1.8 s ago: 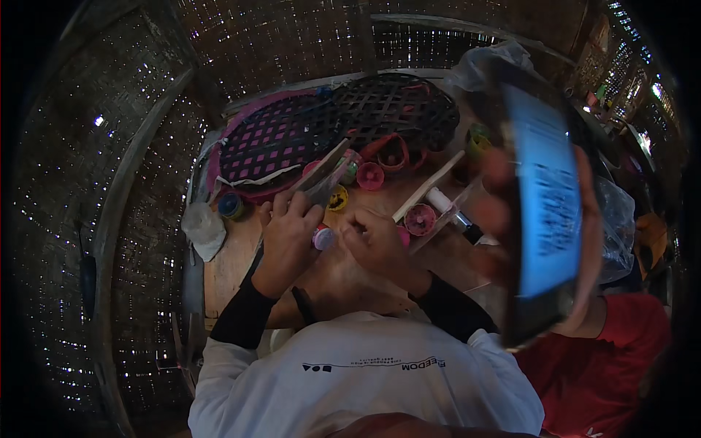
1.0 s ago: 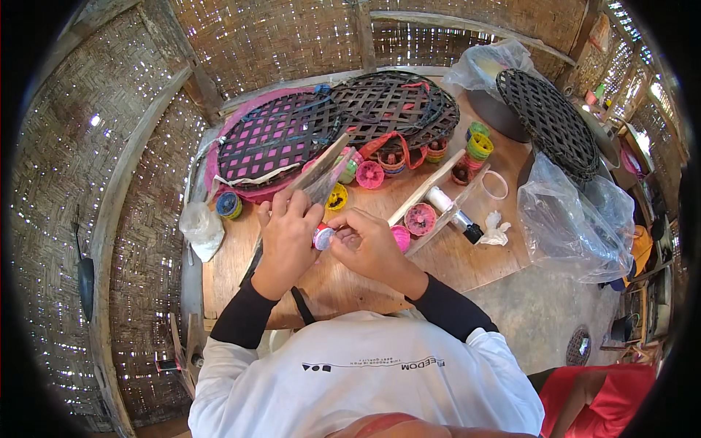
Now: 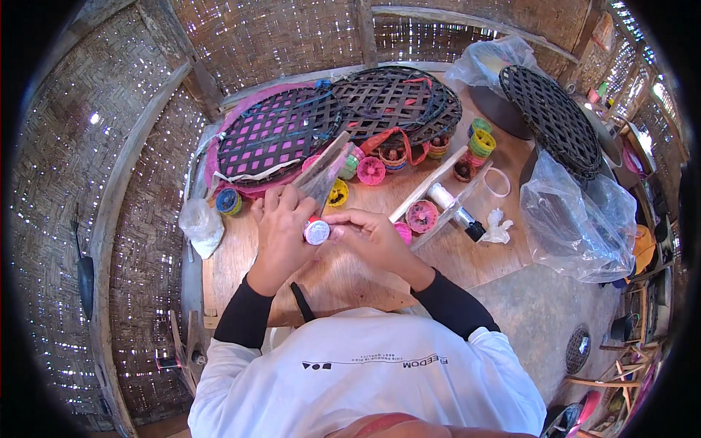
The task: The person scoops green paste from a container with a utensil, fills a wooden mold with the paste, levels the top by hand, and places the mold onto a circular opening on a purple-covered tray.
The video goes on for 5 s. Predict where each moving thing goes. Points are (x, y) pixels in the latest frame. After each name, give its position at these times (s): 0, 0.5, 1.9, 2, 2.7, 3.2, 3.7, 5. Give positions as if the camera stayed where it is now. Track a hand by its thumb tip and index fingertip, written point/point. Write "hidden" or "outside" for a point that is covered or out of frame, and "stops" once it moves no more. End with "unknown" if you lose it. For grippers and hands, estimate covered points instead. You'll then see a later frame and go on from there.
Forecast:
wooden press with red handle: (311, 186) (276, 182) (291, 221) (290, 220) (286, 227) stops
wooden press with black handle: (445, 198) (445, 198) (445, 198) (446, 200) (446, 201) (442, 174) (466, 148) (211, 255)
left hand: (323, 230)/(314, 216) (288, 218)/(284, 207) (290, 259)/(287, 253) (290, 258)/(289, 251) (295, 279)/(297, 256) (353, 253)/(345, 223) (366, 248)/(362, 208) (241, 254)/(229, 246)
right hand: (334, 236)/(326, 219) (372, 219)/(366, 204) (456, 241)/(467, 227) (464, 236)/(478, 219) (457, 229)/(469, 211) (456, 204)/(467, 184) (467, 184)/(483, 165) (340, 179)/(337, 151)

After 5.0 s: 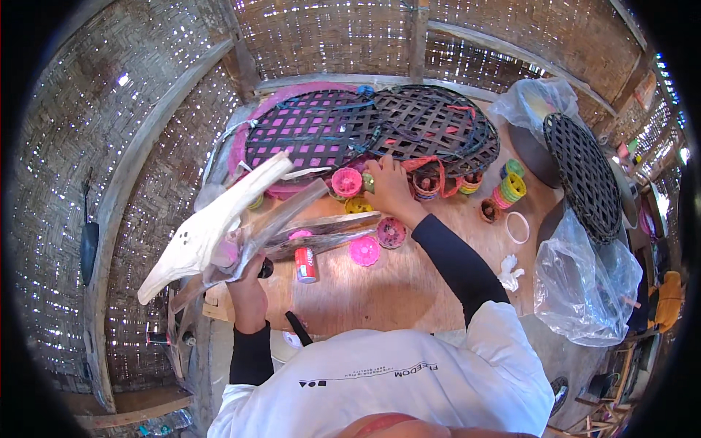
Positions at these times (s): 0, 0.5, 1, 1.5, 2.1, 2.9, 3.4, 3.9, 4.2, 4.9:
wooden press with black handle: (225, 250) (199, 276) (209, 279) (211, 282) (235, 273) (243, 273) (238, 270) (204, 283) stops
pink-topped cup stack: (346, 183) (333, 170) (343, 175) (287, 190) (271, 205) stops
yellow plastic cup: (358, 205) (358, 205) (358, 205) (358, 207) (357, 209) (396, 183) (397, 217) (392, 198) (304, 196) (302, 201)
pale green cup stack: (371, 181) (356, 186) (340, 192) (340, 192) (340, 192) (396, 194) (393, 229) (380, 208) (304, 208) (304, 214)
pink plastic cup: (398, 191) (398, 191) (398, 191) (398, 191) (397, 195) (396, 201) (389, 235) (376, 213) hidden hidden
stained dark pink cup: (391, 232) (391, 232) (391, 232) (391, 232) (391, 232) (391, 232) (391, 232) (373, 220) hidden hidden
left hand: (255, 253)/(244, 243) (231, 293)/(227, 285) (240, 295)/(235, 288) (240, 299)/(234, 289) (261, 296)/(259, 290) (268, 293)/(266, 287) (267, 292)/(264, 281) (238, 298)/(230, 281) (238, 304)/(231, 292) (237, 303)/(226, 282)
right hand: (366, 193)/(370, 165) (336, 187)/(326, 170) (336, 192)/(338, 158) (291, 214)/(280, 174) (365, 197)/(371, 194) (394, 170)/(391, 170) (405, 212)/(403, 205) (389, 193)/(384, 196) (309, 191)/(318, 191) (380, 242)/(392, 245)

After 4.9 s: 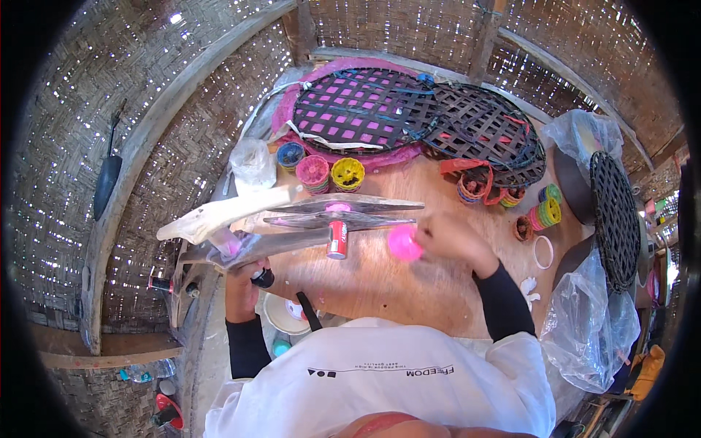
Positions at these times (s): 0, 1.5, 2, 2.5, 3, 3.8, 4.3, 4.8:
wooden press with black handle: (227, 239) (285, 252) (315, 257) stops
black woven tray with blue ties: (360, 108) (360, 108) (360, 108) (364, 104) (356, 99) (370, 53) outside outside
black woven tray with red strap: (482, 132) (482, 132) (482, 132) (485, 133) (483, 122) (483, 116) (498, 125) (517, 129)
bright pink plastic cup: (404, 242) (293, 149) stops
brown-topped cup stack: (472, 188) (465, 195) (378, 174) (379, 184) stops
left hand: (257, 263)/(250, 240) (268, 282)/(254, 251) (329, 176)/(326, 165) (407, 153)/(408, 134) (398, 127)/(400, 119) (365, 65)/(356, 55) outside outside
right hand: (417, 233)/(427, 239) (451, 208)/(472, 191) (373, 193)/(370, 163) (513, 160)/(521, 165) (541, 137)/(545, 144) (533, 135)/(532, 133) (536, 148)/(531, 154) (512, 131)/(507, 110)

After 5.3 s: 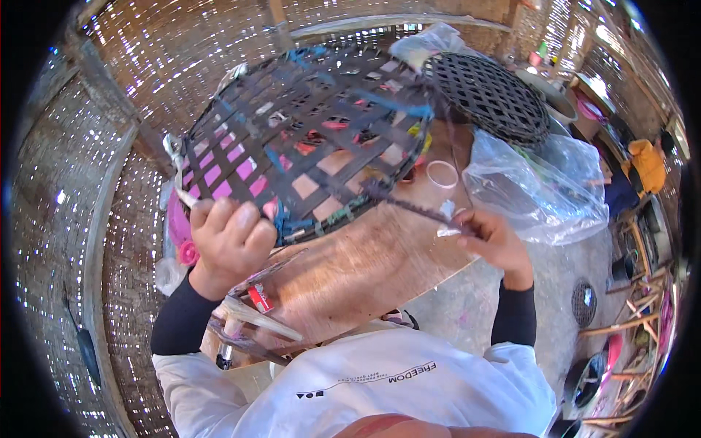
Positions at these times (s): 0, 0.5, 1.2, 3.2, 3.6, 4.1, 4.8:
black woven tray with blue ties: (307, 142) (304, 144) (312, 172) (350, 193) (352, 200) (374, 208) (398, 215)
crumpled white rag: (448, 216) (447, 207) hidden (457, 166) (457, 166) (457, 166) hidden
left hand: (268, 211)/(255, 236) (252, 222)/(245, 232) (300, 256)/(301, 260) (346, 238)/(344, 248) (360, 246)/(360, 247) (430, 253)/(430, 248) (268, 295)/(250, 295)
right hand: (460, 237)/(456, 226) (446, 229)/(444, 212) (437, 159)/(441, 148) (408, 157)/(411, 139) (451, 248)/(447, 245) (514, 255)/(521, 245) (479, 235)/(470, 217)

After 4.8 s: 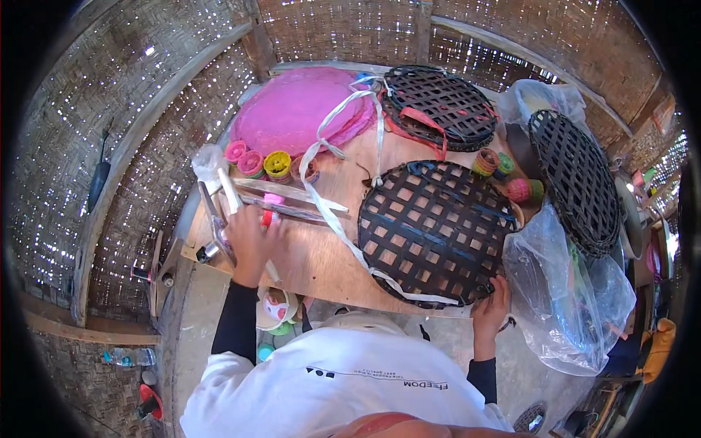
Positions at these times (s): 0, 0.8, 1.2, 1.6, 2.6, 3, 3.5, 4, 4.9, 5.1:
wooden press with red handle: (275, 201) (274, 196) (289, 187) (270, 164) (160, 223) (146, 264) (173, 264) (228, 243) (229, 229) (247, 223)
black woven tray with blue ties: (436, 233) (438, 232) (438, 232) (435, 233) (397, 227) stops
round pink-purple sheet: (303, 109) (303, 109) (303, 109) (303, 109) (303, 109) (303, 109) (303, 109) (302, 111) (385, 211) (395, 221)
left hand: (280, 226)/(265, 216) (282, 220)/(263, 209) (288, 211)/(272, 204) (270, 190)/(249, 170) (169, 206)/(156, 194) (144, 252)/(133, 243) (172, 245)/(159, 238) (252, 247)/(231, 232) (246, 237)/(228, 217) (253, 224)/(240, 203)
right hand: (489, 300)/(493, 279) (330, 244)/(338, 230) (415, 258)/(419, 252) (381, 291)/(395, 277) (264, 291)/(258, 261) (291, 258)/(286, 245) (302, 196)/(298, 189) (328, 146)/(320, 141) (442, 263)/(441, 255) (449, 272)/(448, 265)

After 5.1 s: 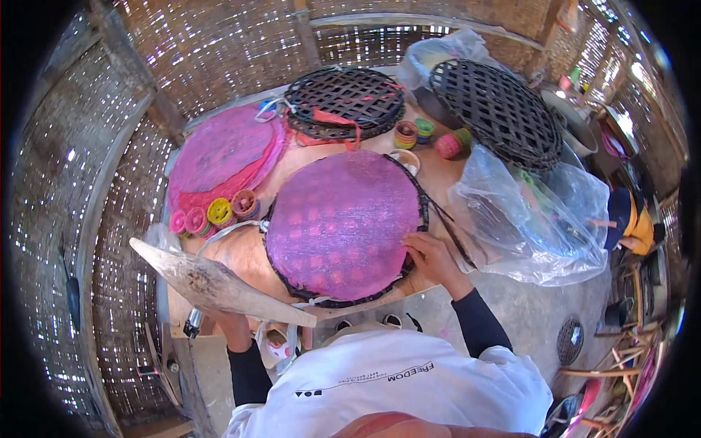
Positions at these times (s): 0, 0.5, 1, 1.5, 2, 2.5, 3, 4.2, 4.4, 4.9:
wooden press with red handle: (211, 285) (223, 287) (217, 293) (225, 275) (237, 241) (385, 200) (363, 210) (308, 142) stops
wooden press with black handle: (194, 320) (194, 320) (194, 320) (194, 320) (194, 320) (194, 320) (194, 320) (193, 290) (177, 292) (111, 330)
white plastic ring: (404, 162) (403, 161) (429, 140) (361, 237) (340, 263) (345, 260) (330, 266) stops
left hand: (217, 283)/(199, 269) (229, 287)/(212, 271) (236, 299)/(213, 283) (241, 277)/(213, 267) (254, 249)/(232, 234) (329, 251)/(316, 231) (302, 237)/(287, 213) (196, 314)/(185, 312) (173, 315)/(166, 312) (127, 327)/(117, 330)
right hand: (412, 248)/(408, 242) (417, 152)/(417, 151) (434, 149)/(439, 142) (372, 221)/(376, 225) (346, 233)/(342, 227) (429, 225)/(414, 246) (411, 231)/(398, 253) (316, 156)/(320, 129) (238, 242)/(221, 220) (234, 259)/(215, 250)

